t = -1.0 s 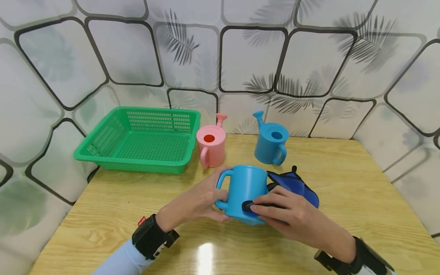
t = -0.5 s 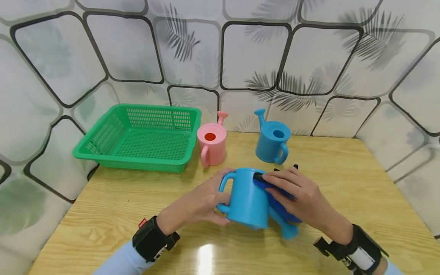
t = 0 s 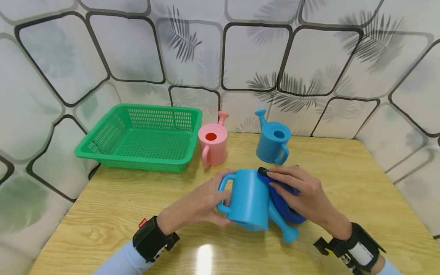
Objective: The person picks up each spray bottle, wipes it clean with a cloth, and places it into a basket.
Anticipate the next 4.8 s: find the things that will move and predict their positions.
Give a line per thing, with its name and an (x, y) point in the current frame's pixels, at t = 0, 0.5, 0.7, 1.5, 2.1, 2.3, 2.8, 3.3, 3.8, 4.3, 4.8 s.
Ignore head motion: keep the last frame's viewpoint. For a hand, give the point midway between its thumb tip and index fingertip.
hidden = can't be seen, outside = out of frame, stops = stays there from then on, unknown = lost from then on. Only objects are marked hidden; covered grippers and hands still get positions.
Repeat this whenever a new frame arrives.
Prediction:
blue watering can: (250, 199) (247, 196) (246, 194) (250, 199) (245, 194) (243, 193) (243, 192) (243, 193) (244, 193) (241, 193) (242, 199)
blue cloth with black trim: (284, 202) (293, 187) (294, 188) (284, 200) (287, 198) (289, 186) (292, 184) (285, 201) (285, 201) (292, 193) (287, 206)
left hand: (228, 215) (228, 210) (226, 210) (229, 213) (224, 208) (223, 207) (222, 206) (220, 207) stops
right hand: (269, 180) (265, 209) (263, 216) (274, 178) (267, 197) (267, 209) (269, 210) (272, 186) (276, 184) (271, 204) (277, 201)

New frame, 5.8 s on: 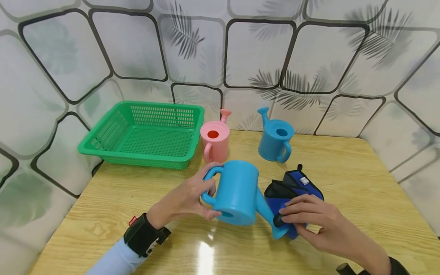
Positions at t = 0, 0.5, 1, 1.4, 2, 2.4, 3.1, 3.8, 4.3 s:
blue watering can: (237, 192) (242, 195) (247, 202) (242, 198) (196, 144) (141, 125) (118, 123) (116, 128) (121, 133)
left hand: (215, 204) (218, 207) (223, 214) (219, 210) (180, 166) (122, 139) (108, 134) (106, 139) (111, 142)
right hand: (288, 223) (281, 218) (281, 212) (279, 220) stops

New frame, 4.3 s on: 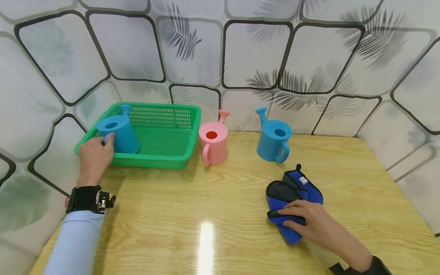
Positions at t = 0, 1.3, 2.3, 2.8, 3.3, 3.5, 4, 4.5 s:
pink watering can: (214, 142) (214, 142) (229, 175) (238, 192) (238, 189) (238, 185) (238, 193) (235, 195)
blue cloth with black trim: (294, 197) (293, 198) (283, 200) (271, 178) (290, 189) (294, 194) (295, 194) (278, 212)
left hand: (109, 144) (157, 148) (211, 165) (217, 174) (220, 175) (216, 173) (216, 175) (214, 176)
right hand: (280, 219) (278, 218) (289, 175) (251, 166) (238, 200) (237, 211) (239, 196) (245, 179)

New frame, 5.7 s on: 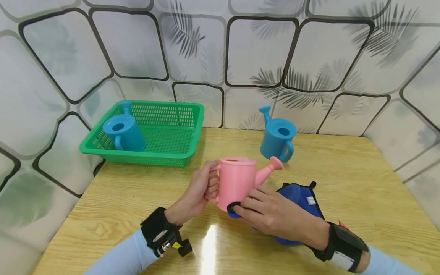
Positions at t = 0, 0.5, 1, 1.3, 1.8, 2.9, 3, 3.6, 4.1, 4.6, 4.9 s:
blue cloth with black trim: (297, 202) (286, 220) (283, 217) (286, 222) (297, 205) (281, 214) (281, 214) (282, 222) (281, 223) (279, 220) (278, 212)
right hand: (237, 215) (247, 191) (252, 182) (249, 191) (242, 212) (260, 175) (260, 176) (254, 192) (254, 201) (255, 187) (263, 175)

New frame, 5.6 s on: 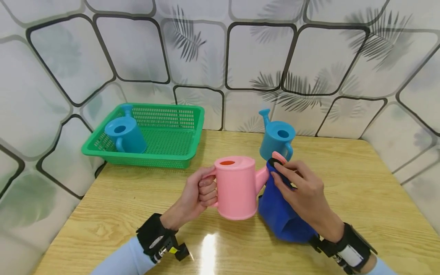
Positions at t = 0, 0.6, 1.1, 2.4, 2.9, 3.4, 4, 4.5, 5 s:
pink watering can: (236, 188) (235, 185) (236, 189) (234, 167) stops
blue cloth with black trim: (280, 210) (275, 218) (279, 212) (279, 211) (288, 205) (269, 213) (270, 212) (282, 208) (283, 206)
right hand: (273, 171) (262, 186) (272, 174) (249, 197) (243, 206) (259, 190) (263, 189) (247, 202) (235, 212)

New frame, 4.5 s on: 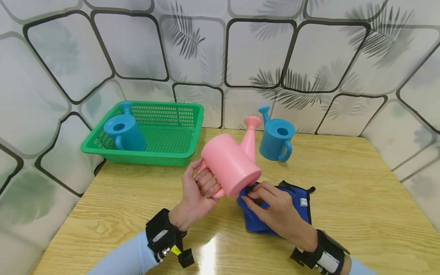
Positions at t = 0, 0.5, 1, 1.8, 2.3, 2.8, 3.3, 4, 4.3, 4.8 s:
pink watering can: (231, 164) (232, 166) (230, 167) (229, 168) (230, 171) (231, 171) (228, 172) (232, 184) (238, 194) (236, 193)
blue cloth with black trim: (280, 205) (282, 204) (275, 209) (266, 210) (280, 206) (279, 207) (266, 213) (297, 183) (305, 190) (296, 182)
left hand: (200, 170) (202, 172) (200, 172) (200, 173) (201, 174) (201, 174) (199, 174) (207, 179) (215, 189) (221, 192)
right hand: (246, 200) (234, 210) (246, 202) (259, 190) (246, 202) (247, 203) (261, 192) (322, 144) (307, 138) (268, 160)

